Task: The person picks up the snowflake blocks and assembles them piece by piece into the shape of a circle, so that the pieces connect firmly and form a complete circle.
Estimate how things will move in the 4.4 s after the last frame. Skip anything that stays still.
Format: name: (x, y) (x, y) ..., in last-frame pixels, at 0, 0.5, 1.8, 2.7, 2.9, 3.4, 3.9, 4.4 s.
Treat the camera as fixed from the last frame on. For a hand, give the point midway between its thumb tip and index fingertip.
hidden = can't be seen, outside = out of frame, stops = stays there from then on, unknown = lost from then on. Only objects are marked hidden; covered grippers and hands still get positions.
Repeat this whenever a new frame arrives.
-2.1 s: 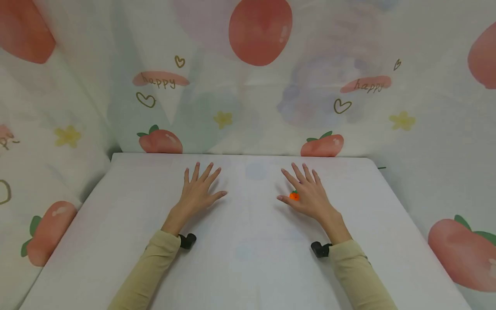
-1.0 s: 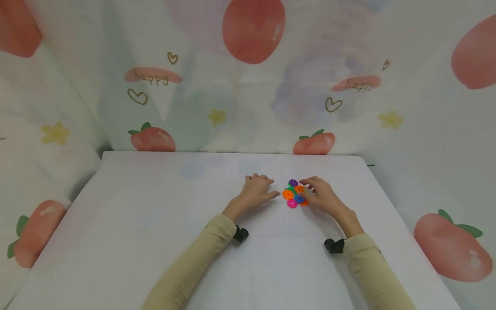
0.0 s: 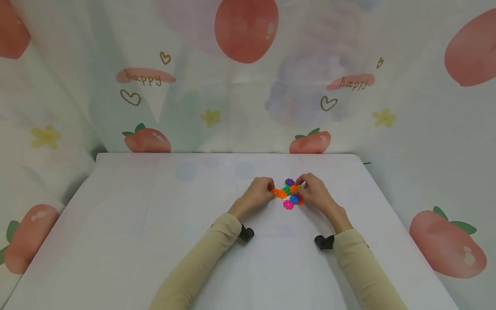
orange snowflake block: (277, 193) (240, 188) (231, 191) (229, 202) (225, 205) stops
orange snowflake block: (295, 189) (286, 187) (239, 192) (234, 196) (230, 196) (228, 195) stops
left hand: (282, 193) (249, 188) (240, 192) (241, 193) (238, 194) (235, 195) stops
right hand: (304, 188) (296, 186) (249, 188) (241, 188) (244, 188) (265, 191) (290, 191) (289, 194)

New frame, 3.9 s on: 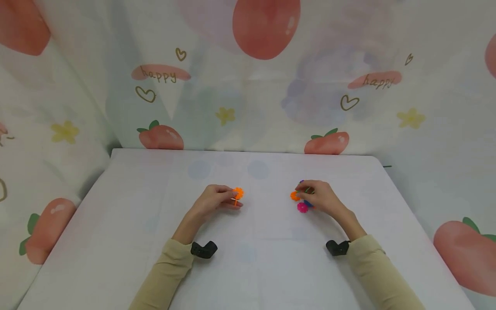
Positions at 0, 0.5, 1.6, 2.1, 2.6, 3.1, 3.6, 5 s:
orange snowflake block: (236, 202) (235, 203) (238, 204) (237, 208) (239, 207) (249, 211) (247, 210) (241, 208)
orange snowflake block: (239, 193) (239, 194) (241, 196) (241, 199) (242, 198) (245, 205) (244, 201) (238, 200)
orange snowflake block: (295, 196) (294, 198) (252, 191) (247, 196) (245, 194) (245, 195) (243, 193) (238, 191)
right hand: (305, 194) (304, 196) (261, 191) (259, 194) (257, 192) (254, 190) (284, 182) (315, 186)

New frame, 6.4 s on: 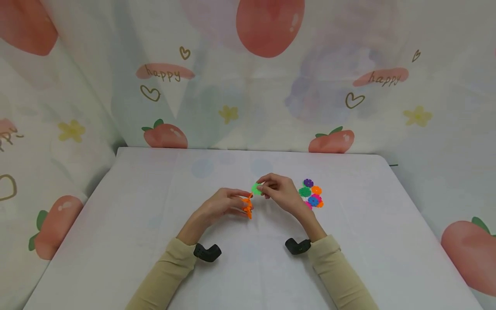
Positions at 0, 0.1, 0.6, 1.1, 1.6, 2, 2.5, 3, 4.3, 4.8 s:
orange snowflake block: (248, 208) (248, 208) (248, 211) (248, 212) (245, 211) (240, 207) stops
orange snowflake block: (250, 200) (250, 200) (249, 203) (249, 203) (247, 203) (242, 198) (237, 196) (238, 196) stops
light green snowflake block: (257, 189) (257, 190) (255, 192) (255, 193) (251, 195) (243, 190) (239, 187) (239, 188) (244, 192) (242, 192)
dark green snowflake block: (305, 192) (305, 192) (305, 192) (305, 192) (305, 192) (305, 192) (305, 192) (304, 193) (259, 188) (252, 188)
left hand: (257, 199) (258, 200) (258, 202) (259, 203) (258, 198) (250, 193) (245, 189) (247, 190) stops
right hand: (266, 186) (266, 187) (265, 189) (264, 191) (260, 190) (282, 186) (315, 189) (316, 192) (270, 185) (264, 187)

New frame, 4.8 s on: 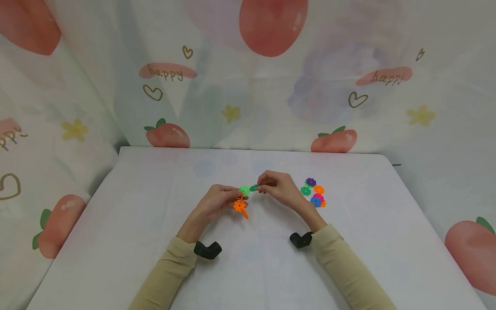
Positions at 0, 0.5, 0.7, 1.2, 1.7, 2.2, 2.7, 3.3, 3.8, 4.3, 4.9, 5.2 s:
light green snowflake block: (244, 191) (245, 194) (244, 196) (243, 197) (237, 199) (248, 196) (248, 196) (247, 198) (244, 193) (244, 192) (244, 187) (241, 186)
dark green snowflake block: (254, 188) (251, 190) (250, 192) (249, 194) (251, 192) (253, 190) (255, 193) (253, 194) (250, 189) (250, 188) (250, 184) (245, 182)

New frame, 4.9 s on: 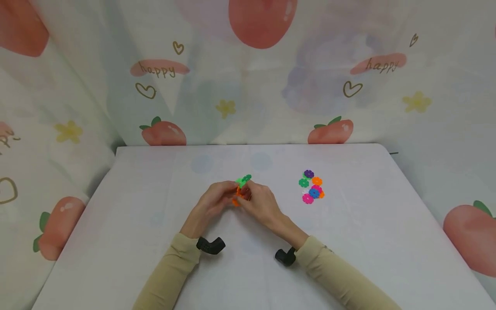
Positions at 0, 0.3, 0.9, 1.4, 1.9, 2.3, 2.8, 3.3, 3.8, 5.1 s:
orange snowflake block: hidden hidden (247, 198) (250, 200) (252, 200) (254, 199) (259, 197) (256, 196) (256, 200) (251, 207)
orange snowflake block: (236, 201) (236, 201) (245, 194) (250, 196) (249, 198) (251, 196) (255, 193) (252, 193) (252, 197) (242, 204)
dark green snowflake block: (247, 178) (242, 177) (237, 175) (236, 178) (239, 180) (239, 180) (238, 178) (235, 179) (239, 179) (243, 182)
right hand: (248, 196) (248, 195) (253, 189) (255, 192) (255, 192) (256, 190) (260, 187) (258, 187) (258, 191) (262, 193)

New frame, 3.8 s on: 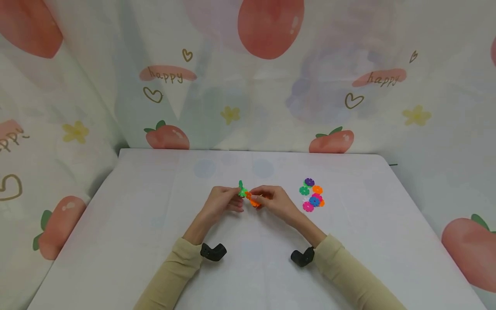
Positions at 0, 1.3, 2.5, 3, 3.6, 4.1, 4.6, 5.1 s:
orange snowflake block: (257, 205) (251, 212) (246, 220) (247, 220) (247, 221) (249, 222) (248, 224) (249, 227)
orange snowflake block: (253, 202) (243, 209) (239, 214) (239, 214) (240, 214) (242, 215) (241, 217) (243, 220)
orange snowflake block: (248, 195) (240, 200) (238, 205) (238, 206) (240, 205) (241, 207) stops
dark green snowflake block: (241, 184) (245, 187) (245, 192) (245, 191) (247, 192) (249, 194) stops
purple snowflake block: (309, 182) (309, 182) (309, 182) (305, 183) (274, 187) (258, 187) (254, 190) (254, 191)
right hand: (259, 196) (263, 198) (319, 182) (315, 183) (283, 186) (268, 186) (263, 190) (263, 190)

